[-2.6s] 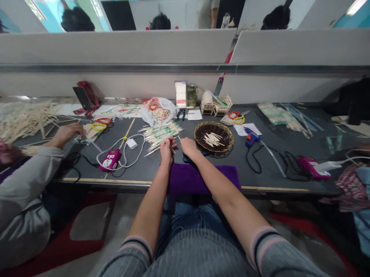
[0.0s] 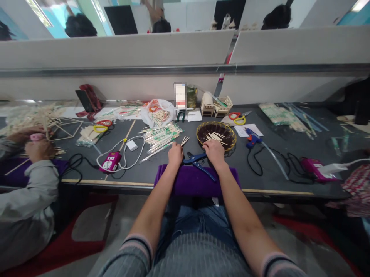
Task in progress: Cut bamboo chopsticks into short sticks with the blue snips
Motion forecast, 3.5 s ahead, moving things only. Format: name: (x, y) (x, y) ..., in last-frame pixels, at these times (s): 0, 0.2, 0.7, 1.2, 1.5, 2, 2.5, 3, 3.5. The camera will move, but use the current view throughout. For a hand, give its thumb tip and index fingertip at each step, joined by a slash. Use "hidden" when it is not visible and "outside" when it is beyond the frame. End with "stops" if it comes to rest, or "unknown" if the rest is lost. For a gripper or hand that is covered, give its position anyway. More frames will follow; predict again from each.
bamboo chopstick: hidden hidden hidden (172, 146) (184, 144) (187, 138) (183, 141) (182, 141) (179, 133)
clear printed chopstick wrapper: hidden hidden hidden (172, 146) (184, 144) (187, 138) (185, 141) (182, 141) (179, 133)
left hand: (182, 147)/(182, 149) (184, 147)/(183, 149) (169, 145)/(170, 144) (169, 146)/(171, 146) (178, 141)/(181, 140) (183, 141)/(185, 141) (181, 144)/(184, 142) (179, 142)/(182, 140) (179, 137)/(181, 136)
right hand: (203, 145)/(203, 146) (203, 145)/(202, 145) (199, 144)/(197, 145) (191, 147)/(189, 149) (184, 144)/(181, 140) (186, 138)/(182, 138) (185, 140)/(182, 137) (183, 139)/(179, 137) (179, 130)/(176, 133)

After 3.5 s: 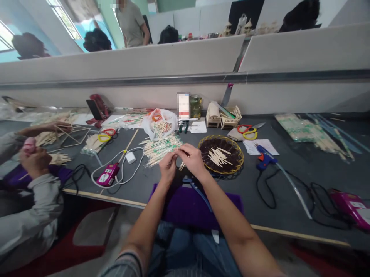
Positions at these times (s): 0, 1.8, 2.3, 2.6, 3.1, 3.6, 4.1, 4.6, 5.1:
bamboo chopstick: (176, 152) (220, 137) (217, 138) (216, 138) (190, 151) (176, 147) (184, 149) (182, 147) (184, 153)
bamboo chopstick: hidden (220, 136) (217, 136) (216, 136) (192, 147) (209, 146) (205, 149) (213, 141) (220, 142)
clear printed chopstick wrapper: (176, 152) (153, 124) (162, 122) hidden hidden hidden hidden hidden hidden
left hand: (177, 156)/(179, 155) (156, 122)/(156, 122) (169, 122)/(165, 121) (161, 121)/(158, 119) (189, 148)/(192, 147) (177, 149)/(178, 150) (183, 153)/(185, 152) (180, 151)/(182, 152) (184, 158)/(183, 160)
right hand: (176, 151)/(173, 153) (234, 130)/(229, 132) (229, 131)/(223, 132) (224, 130)/(220, 133) (194, 139)/(193, 142) (191, 144)/(190, 144) (184, 148)/(182, 146) (221, 131)/(218, 137) (220, 145)/(223, 140)

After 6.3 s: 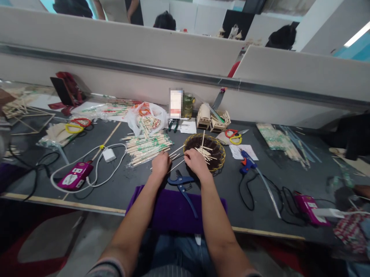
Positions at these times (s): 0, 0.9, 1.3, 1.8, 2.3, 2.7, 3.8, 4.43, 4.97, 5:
blue snips: (181, 183) (181, 183) (181, 183) (181, 183) (181, 183) (181, 183) (196, 158) (181, 154) stops
bamboo chopstick: (171, 155) (176, 150) (180, 151) (176, 151) (174, 151) (174, 151) (171, 144) (176, 148) stops
short bamboo stick: (174, 158) (172, 154) (176, 154) (173, 157) (172, 157) (171, 157) (168, 153) hidden hidden hidden
left hand: (169, 158)/(168, 159) (175, 159)/(177, 158) (177, 157)/(183, 156) (178, 161)/(180, 160) (176, 161)/(178, 161) (177, 159)/(177, 159) (174, 153)/(174, 152) (169, 156)/(175, 157) stops
right hand: (186, 156)/(184, 157) (171, 154)/(170, 154) (179, 152)/(175, 152) (175, 155)/(173, 154) (173, 155)/(171, 155) (173, 154)/(171, 153) (200, 175)/(199, 156) (186, 165)/(186, 151) stops

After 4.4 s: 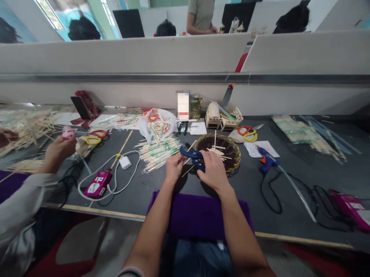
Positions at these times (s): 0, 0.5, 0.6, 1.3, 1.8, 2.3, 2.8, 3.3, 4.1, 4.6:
left hand: (182, 159)/(189, 159) (183, 158)/(188, 160) (183, 158)/(188, 160) (183, 160)/(190, 162) (187, 157)/(190, 159) (190, 157)/(191, 161) (189, 157)/(191, 162) (189, 157)/(189, 160) (189, 157)/(187, 159) (186, 156)/(187, 158)
right hand: (201, 167)/(199, 152) (201, 168)/(199, 153) (201, 168)/(199, 153) (201, 169)/(198, 156) stops

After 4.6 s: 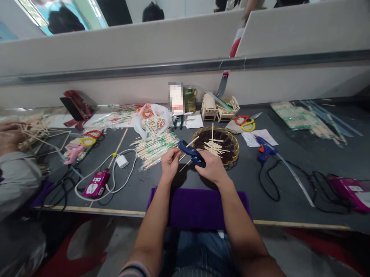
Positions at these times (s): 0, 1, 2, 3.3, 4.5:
blue snips: (192, 153) (208, 146) (197, 151) (238, 143) (220, 145)
bamboo chopstick: (188, 146) (178, 149) (177, 150) (180, 155) (178, 137)
short bamboo stick: (182, 158) (176, 151) (175, 154) (182, 157) (176, 161)
left hand: (181, 151)/(182, 154) (180, 149)/(181, 150) (180, 149)/(180, 150) (180, 152)/(183, 152) (177, 148)/(175, 149)
right hand: (198, 163)/(193, 151) (205, 156)/(206, 143) (197, 160)/(198, 147) (223, 149)/(226, 142) (212, 152)/(209, 143)

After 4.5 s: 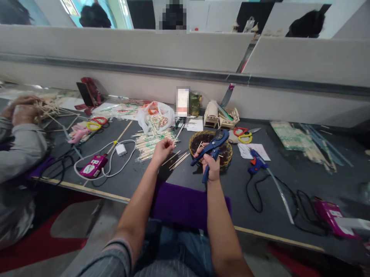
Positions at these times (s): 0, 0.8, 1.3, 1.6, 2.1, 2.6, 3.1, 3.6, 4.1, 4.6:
blue snips: (213, 148) (197, 150) (193, 151) (192, 150) (192, 150) (192, 150) (191, 151) (191, 152) (195, 150) (198, 152)
bamboo chopstick: (177, 136) (173, 138) (171, 144) (172, 142) (171, 148) (171, 149) (175, 150) (173, 145) (176, 144) (165, 146)
right hand: (205, 154)/(204, 146) (189, 158)/(191, 149) (184, 157)/(187, 151) (184, 158)/(187, 151) (183, 158)/(187, 151) (183, 158)/(187, 151) (183, 159)/(186, 152) (183, 158)/(185, 154) (186, 156)/(188, 152) (187, 155)/(190, 151)

